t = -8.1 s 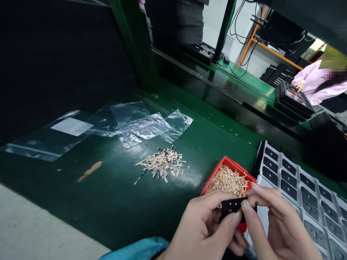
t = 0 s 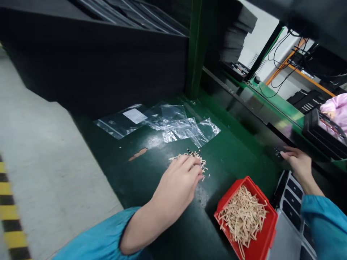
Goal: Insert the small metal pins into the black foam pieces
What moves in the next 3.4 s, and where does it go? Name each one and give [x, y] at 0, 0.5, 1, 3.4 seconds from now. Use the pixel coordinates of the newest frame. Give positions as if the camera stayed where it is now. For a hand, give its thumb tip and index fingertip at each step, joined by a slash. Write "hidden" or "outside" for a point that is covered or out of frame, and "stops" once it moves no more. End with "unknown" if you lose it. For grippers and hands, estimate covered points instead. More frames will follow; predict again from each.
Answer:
thin black and tan strip: hidden hidden [209, 205] outside
left hand: [200, 170]/[202, 179] [200, 169]/[204, 179] [224, 201]/[206, 204] outside/[265, 200]

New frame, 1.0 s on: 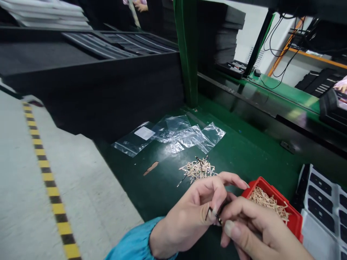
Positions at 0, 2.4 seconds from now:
thin black and tan strip: [215, 214] outside
left hand: [228, 210]/[213, 213] outside/[276, 203]

